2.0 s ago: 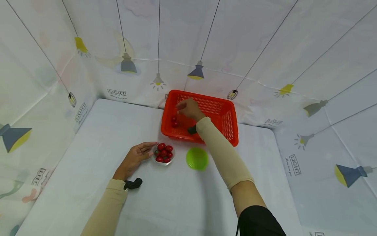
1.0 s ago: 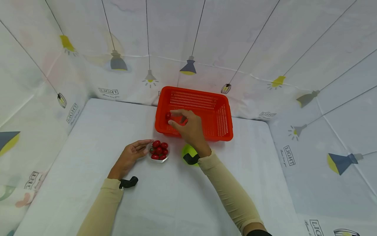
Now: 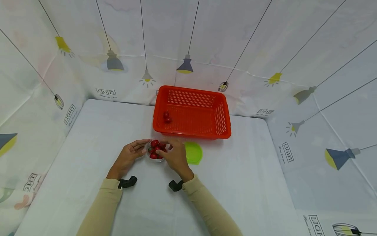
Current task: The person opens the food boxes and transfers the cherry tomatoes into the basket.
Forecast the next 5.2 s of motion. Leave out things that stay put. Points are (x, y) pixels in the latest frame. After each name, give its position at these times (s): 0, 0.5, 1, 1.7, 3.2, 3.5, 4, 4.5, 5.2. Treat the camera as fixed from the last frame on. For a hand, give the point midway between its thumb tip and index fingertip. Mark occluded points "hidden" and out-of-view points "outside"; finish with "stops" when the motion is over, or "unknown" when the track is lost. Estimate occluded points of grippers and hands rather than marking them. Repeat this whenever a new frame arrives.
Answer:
red cherry tomato: (157, 149) (156, 149) (156, 150) (157, 149) (175, 121) (178, 118) (179, 114) (177, 111) (174, 108)
right hand: (163, 145) (161, 148) (162, 149) (163, 149) (181, 122) (184, 118) (185, 114) (183, 112) (181, 108)

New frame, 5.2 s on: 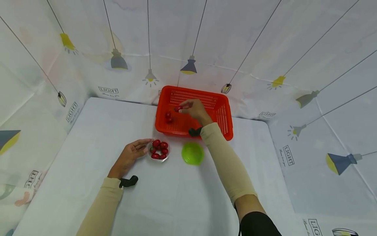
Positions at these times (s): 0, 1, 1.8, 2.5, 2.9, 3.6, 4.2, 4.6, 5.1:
red cherry tomato: (177, 109) (178, 112) (177, 116) (175, 117) (177, 114) stops
right hand: (184, 109) (183, 111) (183, 115) (182, 116) (185, 109) (183, 113) (172, 134) (165, 143) (163, 144)

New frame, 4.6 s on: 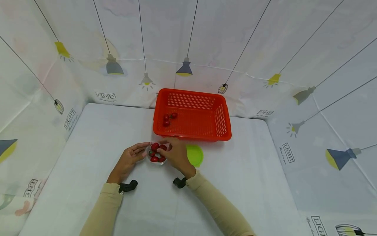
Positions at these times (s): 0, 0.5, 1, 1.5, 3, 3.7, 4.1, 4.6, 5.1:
red cherry tomato: (155, 146) (155, 146) (155, 147) (155, 147) (157, 147) (159, 141) (162, 134) (169, 122) (175, 113)
right hand: (163, 145) (161, 147) (161, 146) (162, 147) (163, 146) (164, 141) (167, 135) (175, 122) (181, 113)

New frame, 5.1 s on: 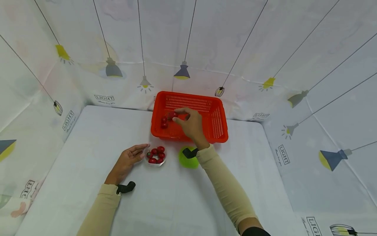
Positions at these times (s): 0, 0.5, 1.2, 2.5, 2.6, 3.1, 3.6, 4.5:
red cherry tomato: (173, 115) (174, 113) (172, 111) (172, 115) (172, 115) (171, 119) stops

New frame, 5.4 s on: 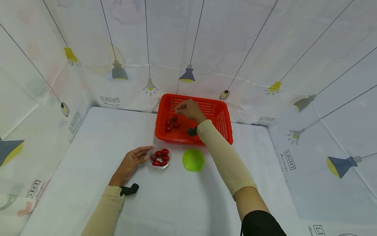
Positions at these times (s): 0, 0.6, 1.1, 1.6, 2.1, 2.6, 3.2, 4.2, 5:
red cherry tomato: (165, 152) (165, 152) (165, 152) (165, 152) (165, 152) (165, 153) (164, 153) (174, 131) (179, 118)
right hand: (181, 112) (177, 116) (176, 131) (171, 145) (170, 150) (169, 152) (168, 152) (179, 131) (186, 119)

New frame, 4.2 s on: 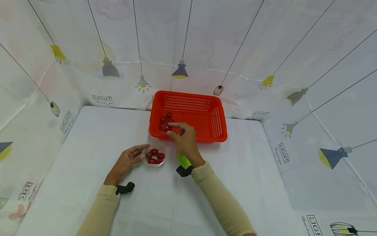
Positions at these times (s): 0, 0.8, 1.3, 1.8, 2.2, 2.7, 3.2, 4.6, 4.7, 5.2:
red cherry tomato: (167, 128) (173, 115) (176, 112) (176, 113) (175, 115) (175, 117) stops
right hand: (173, 128) (180, 116) (183, 111) (182, 112) (182, 113) (181, 115) (181, 117) (177, 111) (176, 114) (166, 136)

